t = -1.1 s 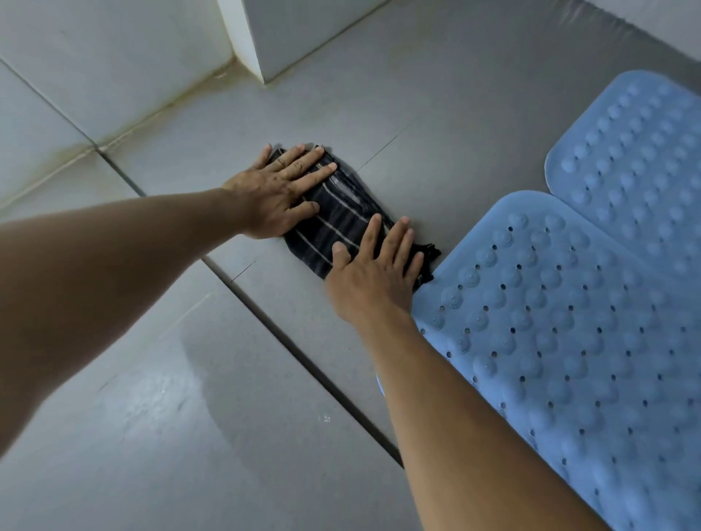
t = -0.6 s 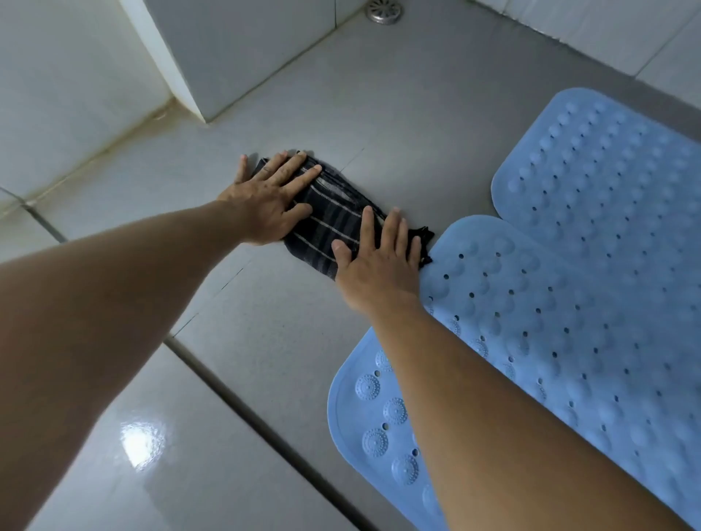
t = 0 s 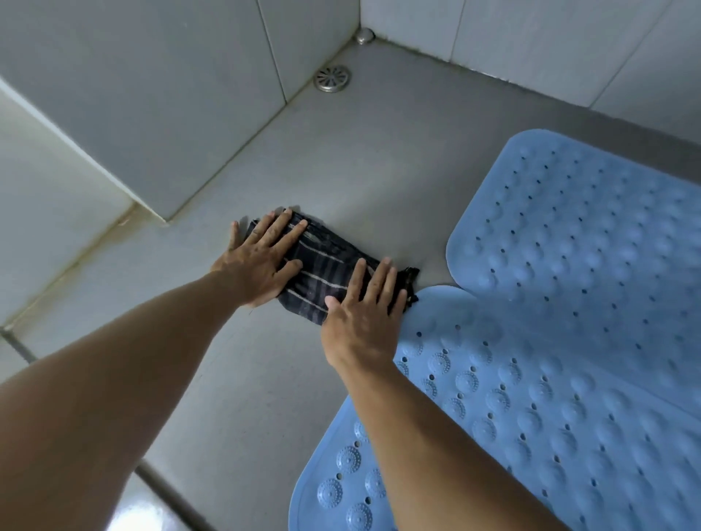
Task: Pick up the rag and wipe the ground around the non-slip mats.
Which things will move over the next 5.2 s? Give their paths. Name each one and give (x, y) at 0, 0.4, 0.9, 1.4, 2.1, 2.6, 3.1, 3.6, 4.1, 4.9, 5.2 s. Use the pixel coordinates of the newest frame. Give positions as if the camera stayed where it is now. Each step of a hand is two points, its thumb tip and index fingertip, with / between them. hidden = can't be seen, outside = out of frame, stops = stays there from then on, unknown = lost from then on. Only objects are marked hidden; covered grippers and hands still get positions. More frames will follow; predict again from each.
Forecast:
dark striped rag: (325, 269) (324, 265) (341, 233) (356, 214) (405, 154) (432, 125) (450, 112) (456, 104) outside hidden hidden
left hand: (299, 258)/(302, 218) (301, 256)/(304, 218) (326, 221)/(330, 184) (340, 201)/(347, 169) (389, 141)/(393, 110) (419, 113)/(424, 85) (432, 84)/(440, 67) (435, 70)/(432, 71) outside unknown
right hand: (332, 290)/(366, 256) (335, 277)/(377, 255) (354, 242)/(396, 226) (367, 224)/(409, 208) (420, 158)/(450, 141) (449, 129)/(478, 114) (481, 115)/(498, 93) (493, 92)/(498, 93) outside unknown

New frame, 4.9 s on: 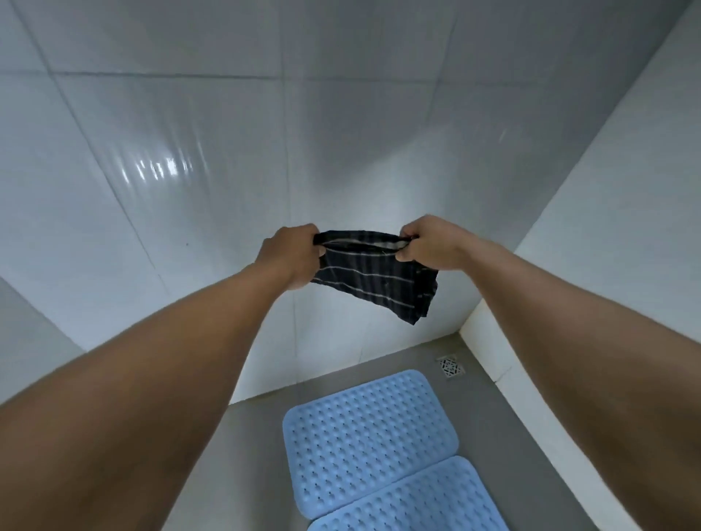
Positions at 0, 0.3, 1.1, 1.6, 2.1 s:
dark striped rag: (366, 270) (450, 236) outside outside outside
left hand: (319, 243)/(318, 249) (406, 191)/(402, 199) outside outside outside
right hand: (400, 254)/(404, 258) (508, 230)/(512, 235) outside outside outside

